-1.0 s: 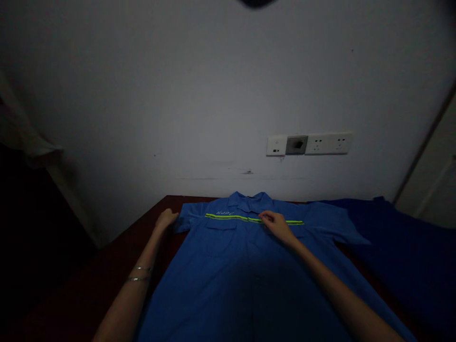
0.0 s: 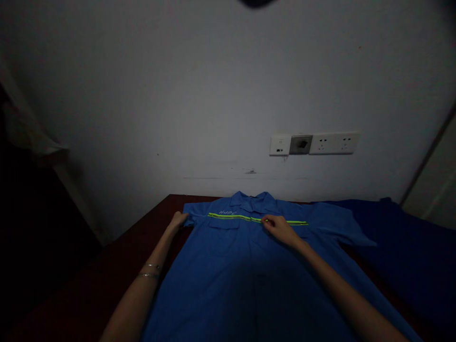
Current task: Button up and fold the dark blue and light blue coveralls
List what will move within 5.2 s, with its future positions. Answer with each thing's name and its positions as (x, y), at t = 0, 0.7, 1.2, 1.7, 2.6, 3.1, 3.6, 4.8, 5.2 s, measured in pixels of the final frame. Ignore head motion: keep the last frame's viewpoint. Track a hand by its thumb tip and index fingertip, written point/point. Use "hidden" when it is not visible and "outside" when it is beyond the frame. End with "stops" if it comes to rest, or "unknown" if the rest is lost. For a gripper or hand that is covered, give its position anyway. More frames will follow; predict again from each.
light blue work shirt with neon stripe: (258, 271) (260, 268) (259, 265) (260, 267) (260, 268) (260, 263) (261, 259) (260, 264) (261, 269)
right hand: (265, 223)/(261, 224) (253, 223)/(247, 221) (228, 208)/(230, 207) (233, 202)/(231, 200) (240, 209)/(237, 205) (224, 197)/(228, 198) (217, 197)/(220, 196) (211, 226)/(221, 214) (262, 212)/(259, 202)

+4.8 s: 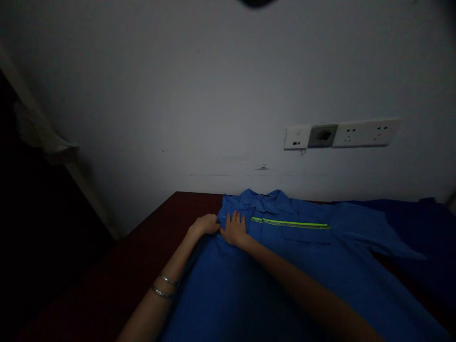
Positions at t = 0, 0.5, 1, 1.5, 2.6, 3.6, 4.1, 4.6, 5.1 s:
light blue work shirt with neon stripe: (274, 271) (276, 277) (294, 280) (286, 269) (276, 274) (279, 276) (275, 273) stops
left hand: (219, 227)/(217, 228) (241, 222)/(242, 213) (331, 246)/(331, 233) (399, 260)/(401, 251) (325, 249)/(306, 232) (347, 254)/(329, 235) (355, 277)/(341, 249) (340, 268)/(331, 246) (277, 216)/(268, 206)
right hand: (219, 227)/(230, 214) (276, 214)/(273, 202) unknown

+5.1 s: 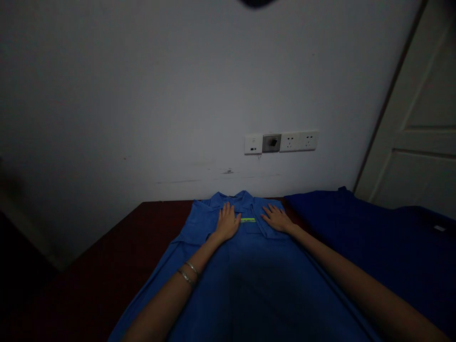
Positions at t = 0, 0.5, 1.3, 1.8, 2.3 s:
light blue work shirt with neon stripe: (241, 269) (241, 269) (238, 259) stops
left hand: (239, 215)/(233, 206) (217, 221)/(214, 216) (220, 191)/(217, 195) (216, 189)/(215, 190) (214, 194)/(212, 191)
right hand: (262, 216)/(263, 207) (263, 216)/(264, 208) (243, 191)/(247, 192) (248, 187)/(249, 187) (249, 191)/(248, 190)

